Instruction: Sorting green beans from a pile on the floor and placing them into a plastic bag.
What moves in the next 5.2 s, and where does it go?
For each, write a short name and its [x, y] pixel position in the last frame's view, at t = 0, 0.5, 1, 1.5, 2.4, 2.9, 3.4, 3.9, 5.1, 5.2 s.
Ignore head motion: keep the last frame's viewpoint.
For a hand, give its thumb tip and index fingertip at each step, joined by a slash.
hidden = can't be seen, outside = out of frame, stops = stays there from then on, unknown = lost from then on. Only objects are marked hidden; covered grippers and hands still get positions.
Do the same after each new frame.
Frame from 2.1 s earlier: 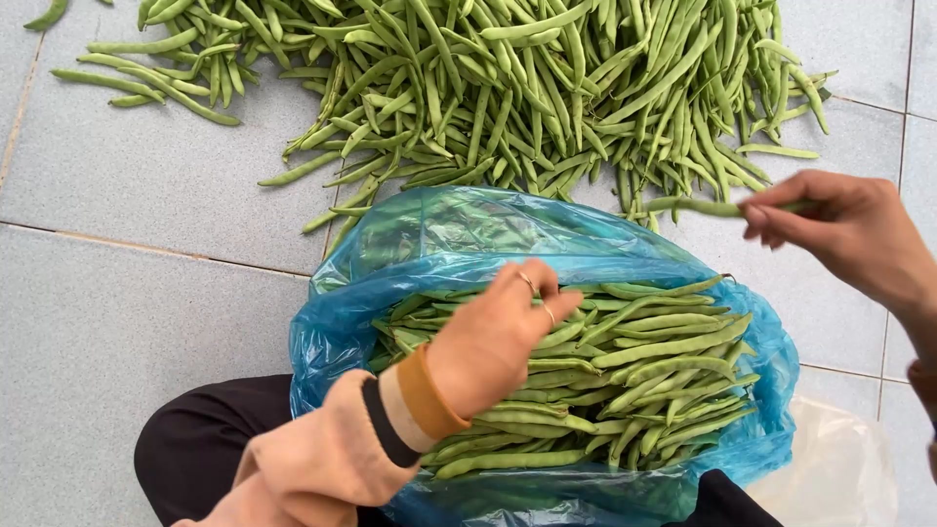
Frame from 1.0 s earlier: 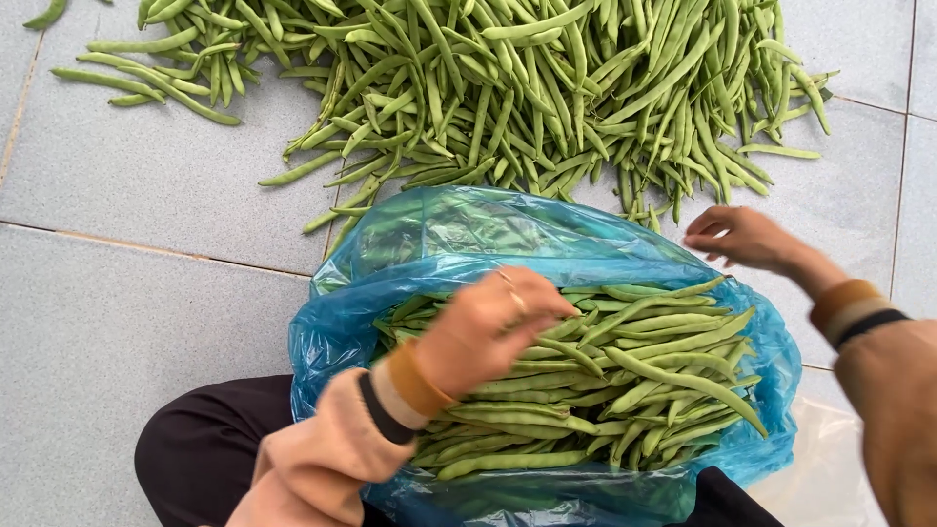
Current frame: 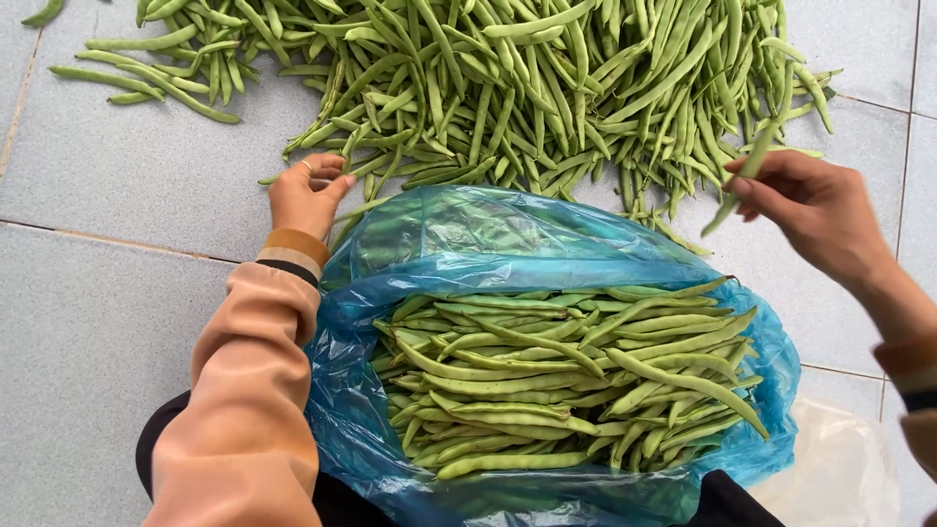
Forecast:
long pale green bean: [747, 171] [655, 355] [647, 403] [673, 385] stops
green bean: [325, 179] [536, 362] [545, 371] [522, 364] [522, 364] hidden hidden hidden hidden hidden
green bean with brown marks: hidden hidden hidden hidden [390, 146] [530, 394] [521, 374] stops
green bean: hidden hidden hidden [739, 173] [757, 197] [649, 371] [650, 354] stops
long arched green bean: hidden hidden hidden hidden hidden hidden hidden hidden [724, 198] [768, 189]
green bean: hidden hidden hidden hidden hidden [359, 202] [359, 202] [367, 195] [417, 128] [490, 178]
left hand: [348, 183]/[342, 164] [513, 369]/[518, 352] [514, 410]/[525, 385] [376, 224]/[383, 213] [380, 167]/[384, 159] [476, 399]/[497, 387] [479, 369]/[477, 357] [356, 188]/[355, 191] [401, 136]/[413, 120] [450, 186]/[484, 166]
right hand: [743, 192]/[729, 175] [684, 371]/[678, 358] [687, 407]/[663, 378] [686, 236]/[684, 217] [771, 234]/[786, 216] [677, 392]/[673, 376] [742, 261]/[726, 254] [661, 260]/[658, 238] [788, 215]/[792, 208] [860, 216]/[858, 204]

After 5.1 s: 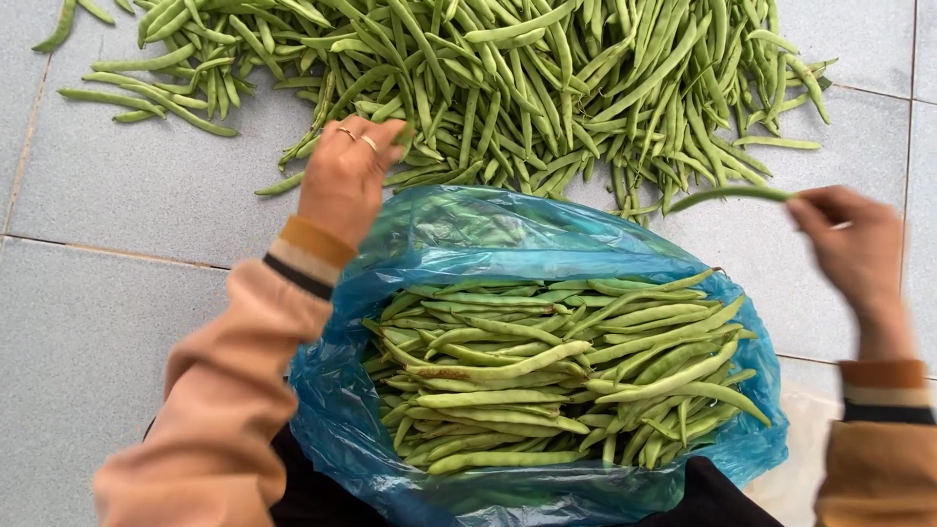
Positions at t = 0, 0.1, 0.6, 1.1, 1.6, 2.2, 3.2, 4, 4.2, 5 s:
long arched green bean: [728, 193] [771, 184] [663, 335] [660, 326] stops
green bean: [403, 136] [461, 181] [545, 351] [496, 351] [496, 351] [496, 351] [496, 351] [496, 351] [496, 351] hidden
green bean: hidden hidden hidden hidden hidden [628, 250] [542, 351] stops
green bean: hidden hidden hidden [638, 215] [653, 217] [691, 310] [666, 338] stops
straight green bean: hidden hidden hidden hidden hidden hidden hidden [469, 165] [473, 181] [527, 350]
green bean: hidden hidden hidden hidden hidden hidden hidden hidden [657, 163] [633, 319]
left hand: [394, 145]/[405, 128] [438, 191]/[470, 171] [542, 355]/[557, 332] [479, 162]/[483, 165] [469, 166]/[466, 169] [625, 260]/[627, 244] [456, 135]/[440, 112] [445, 225]/[445, 221] [444, 250]/[448, 244] [468, 359]/[462, 326]
right hand: [794, 208]/[798, 202] [867, 206]/[866, 195] [737, 338]/[760, 354] [639, 233]/[634, 202] [664, 230]/[664, 218] [713, 327]/[698, 315] [596, 203]/[575, 180] [637, 185]/[635, 132] [656, 170]/[659, 166] [656, 332]/[651, 320]

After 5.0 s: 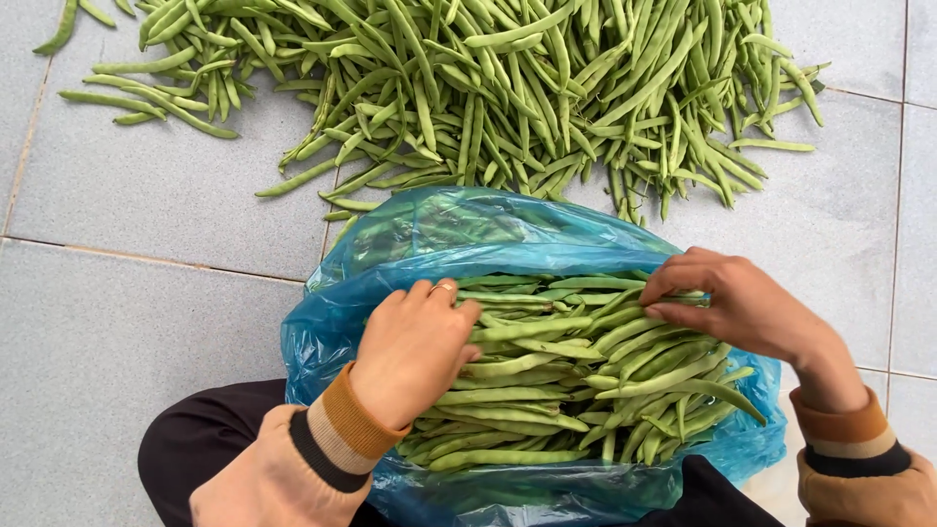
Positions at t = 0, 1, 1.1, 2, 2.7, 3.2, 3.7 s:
blue plastic bag: [536, 351] [539, 347] [544, 347] [551, 356] [560, 347] [550, 351] [554, 351]
left hand: [466, 350]/[460, 316] [566, 245]/[610, 224] [568, 242]/[609, 226] [520, 249]/[584, 222] [665, 464]/[717, 417] [637, 489]/[696, 462] [377, 294]/[369, 265]
right hand: [652, 322]/[647, 310] [730, 266]/[695, 227] [765, 272]/[766, 276] [656, 355]/[657, 264] [816, 510]/[835, 509] [744, 443]/[731, 419] [464, 357]/[436, 296]

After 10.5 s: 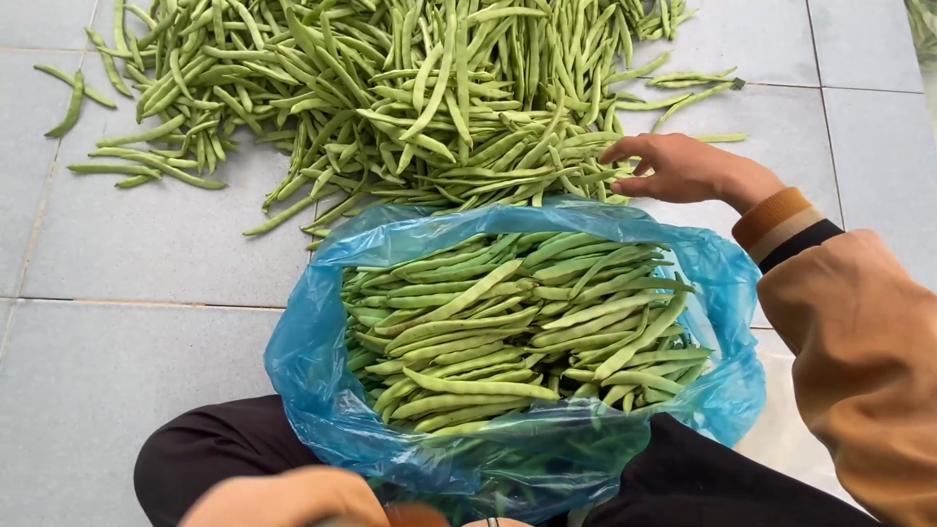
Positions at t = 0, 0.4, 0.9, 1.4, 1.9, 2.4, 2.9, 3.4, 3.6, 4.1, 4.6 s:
green bean: [427, 73] [427, 73] [424, 70] [425, 137] [484, 324] [465, 323] [465, 323] hidden hidden hidden hidden
green bean: hidden hidden [566, 163] [609, 106] [601, 298] [599, 286] [599, 286] hidden hidden hidden hidden
long green bean: hidden hidden hidden [482, 139] [482, 139] [482, 139] [505, 122] [661, 235] [588, 311] [588, 314] [600, 307]
pale green bean: hidden hidden hidden hidden [434, 125] [434, 125] [447, 121] [491, 202] [474, 270] [452, 283] [435, 268]
left hand: [314, 476]/[358, 444] [422, 122]/[431, 119] [451, 98]/[440, 94] [419, 134]/[435, 149] [444, 337]/[456, 331] [443, 166]/[448, 148] [421, 140]/[432, 123] [496, 258]/[504, 245] [459, 312]/[475, 292] [432, 315]/[441, 301] [480, 145]/[490, 139]
right hand: [615, 189]/[605, 163] [591, 163]/[583, 151] [571, 184]/[568, 157] [611, 120]/[606, 115] [629, 307]/[615, 299] [563, 178]/[557, 165] [508, 160]/[501, 148] [655, 290]/[630, 278] [644, 311]/[629, 306] [632, 310]/[625, 298] [541, 171]/[526, 159]

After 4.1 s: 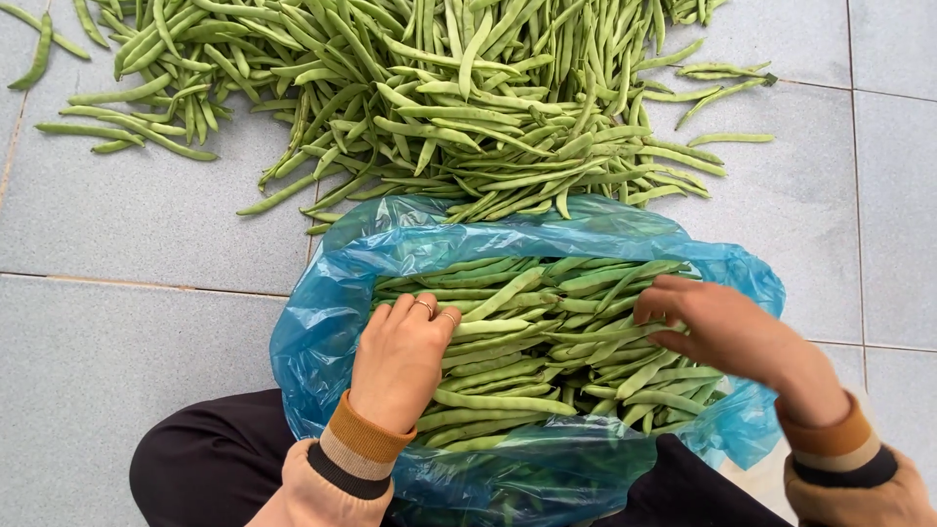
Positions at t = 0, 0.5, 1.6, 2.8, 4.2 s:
green bean: hidden [515, 142] [505, 339] [494, 346] [494, 346]
green bean: hidden [544, 159] [613, 335] stops
green bean: hidden hidden hidden [662, 219] [645, 385]
green bean: hidden hidden hidden [540, 199] [500, 372]
left hand: [438, 331]/[448, 316] [498, 139]/[509, 132] [479, 371]/[484, 361] [493, 229]/[510, 213] [447, 399]/[465, 381]
right hand: [652, 336]/[644, 322] [563, 174]/[547, 159] [681, 360]/[680, 349] [702, 270]/[698, 251] [601, 433]/[596, 415]

